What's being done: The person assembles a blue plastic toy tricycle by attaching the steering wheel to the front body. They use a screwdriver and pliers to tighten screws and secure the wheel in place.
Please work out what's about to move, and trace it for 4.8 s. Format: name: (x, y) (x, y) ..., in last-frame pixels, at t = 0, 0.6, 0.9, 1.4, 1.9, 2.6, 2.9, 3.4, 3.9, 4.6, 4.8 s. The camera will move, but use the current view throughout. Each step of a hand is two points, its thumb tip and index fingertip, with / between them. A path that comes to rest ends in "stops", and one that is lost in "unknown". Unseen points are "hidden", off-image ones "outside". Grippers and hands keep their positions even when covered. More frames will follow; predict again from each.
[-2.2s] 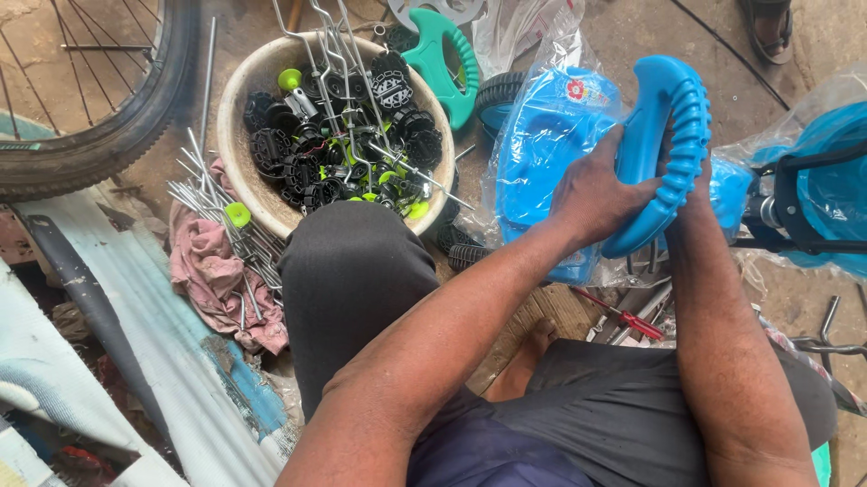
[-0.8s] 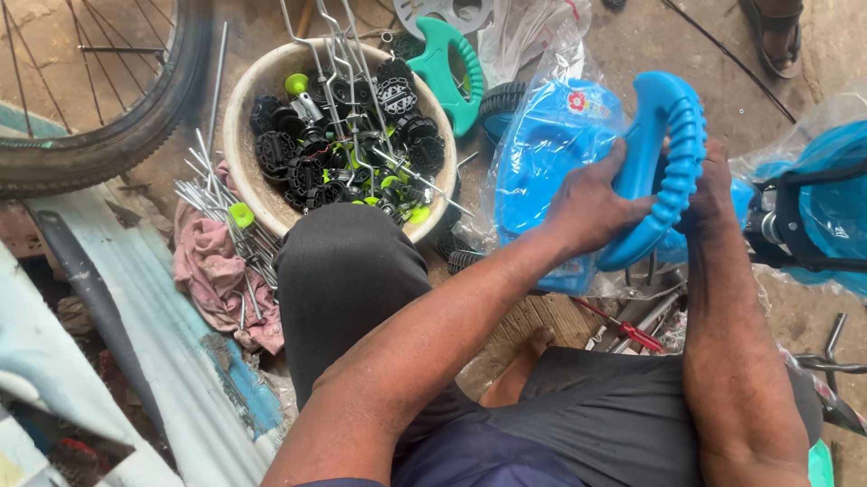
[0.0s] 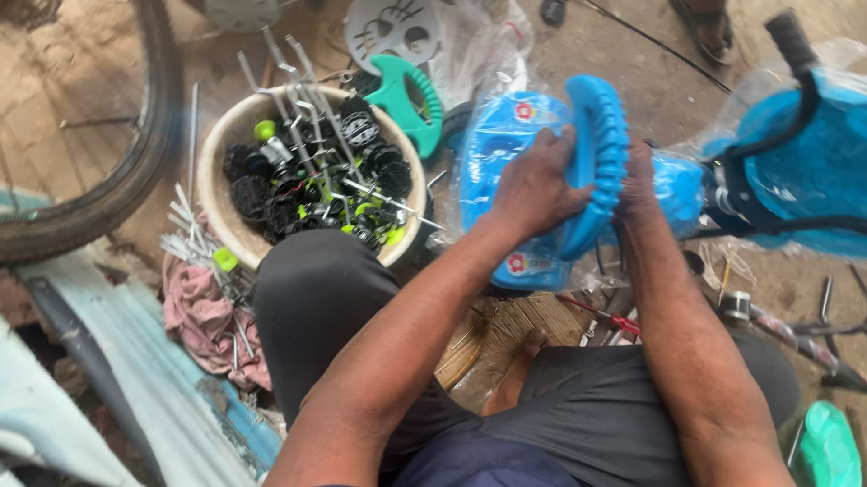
blue ribbed plastic handle piece: (596, 162) (562, 181) (568, 175) (564, 183) (560, 182) (562, 179) (559, 177) (582, 192) (634, 187) stops
left hand: (602, 186)/(574, 125) (595, 179)/(571, 157) (608, 185)/(578, 170) (597, 185)/(577, 168) (598, 189)/(572, 174) (601, 187)/(574, 175) (587, 179)/(566, 171) (563, 167)/(569, 157) (593, 159)/(599, 144) (588, 154)/(598, 146) (587, 152)/(596, 143)
right hand: (601, 143)/(597, 141) (586, 161)/(581, 153) (592, 156)/(586, 154) (605, 140)/(585, 162) (584, 152)/(577, 160) (587, 158)/(586, 155) (581, 152)/(576, 164) (607, 168)/(603, 153) (632, 160)/(629, 162) (644, 167)/(647, 172) (645, 158)/(642, 167)

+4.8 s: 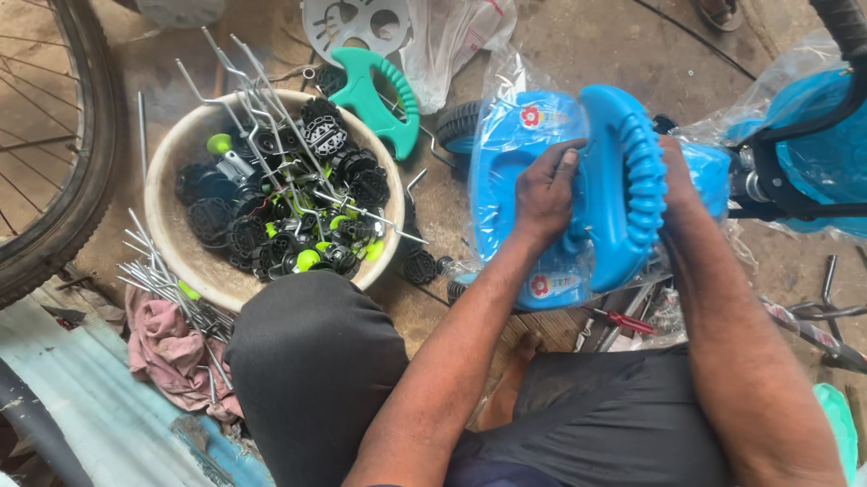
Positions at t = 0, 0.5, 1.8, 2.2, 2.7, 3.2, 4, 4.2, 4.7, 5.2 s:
blue ribbed plastic handle piece: (623, 183) (623, 183) (620, 175) (607, 184) (538, 196) (538, 194) (534, 194) (522, 198) (530, 199) (531, 201)
left hand: (573, 153)/(581, 141) (576, 156)/(582, 141) (570, 150)/(578, 137) (561, 155)/(568, 146) (529, 157)/(546, 161) (533, 176)/(540, 156) (532, 166)/(543, 156) (521, 174)/(528, 160) (524, 170)/(533, 163) (532, 166)/(541, 160)
right hand: (630, 146)/(627, 156) (631, 150)/(628, 157) (617, 157)/(619, 159) (616, 154)/(607, 154) (585, 151)/(569, 167) (588, 162)/(581, 158) (577, 159)/(569, 159) (573, 153)/(567, 161) (577, 166)/(569, 160) (570, 159)/(559, 178)

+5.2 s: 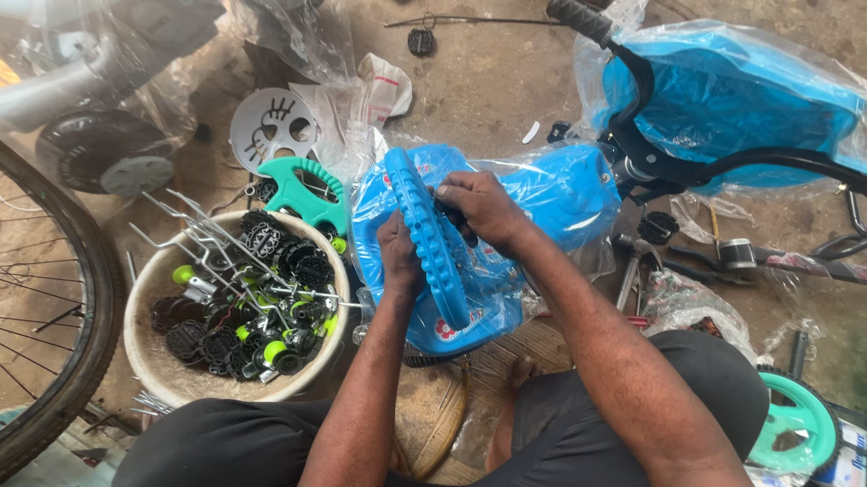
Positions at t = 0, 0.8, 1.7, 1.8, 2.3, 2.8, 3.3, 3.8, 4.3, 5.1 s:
right hand: (439, 189)/(442, 207) (451, 174)/(447, 185) (438, 184)/(437, 200) (436, 184)/(436, 201) (446, 190)/(445, 190) (441, 185)/(451, 204) (448, 189)/(445, 192) (443, 167)/(447, 207) (445, 182)/(445, 188) (451, 187)/(449, 195)

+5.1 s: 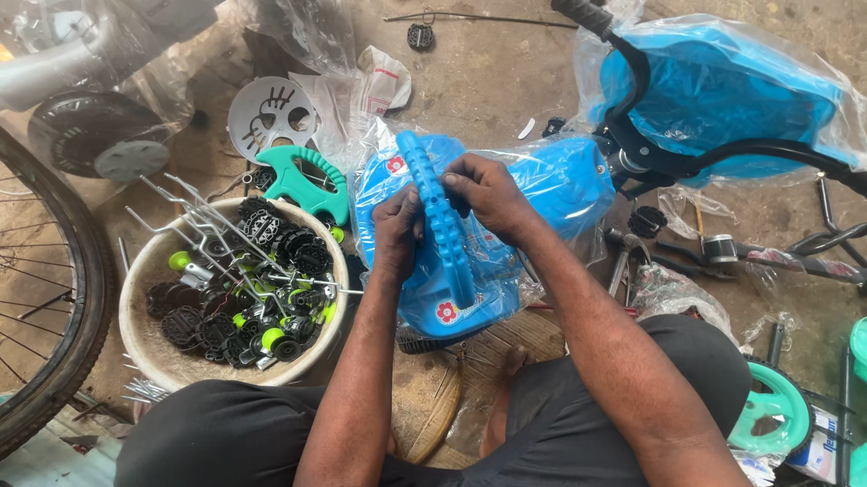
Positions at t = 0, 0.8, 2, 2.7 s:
blue ribbed plastic handle piece: (436, 219) (469, 205) (424, 224) (422, 223)
left hand: (415, 189)/(432, 193) (428, 185)/(439, 173) (414, 188)/(425, 184) (413, 193)/(421, 190)
right hand: (447, 178)/(446, 186) (466, 177)/(455, 169) (483, 240)/(482, 206) (477, 263)/(473, 205)

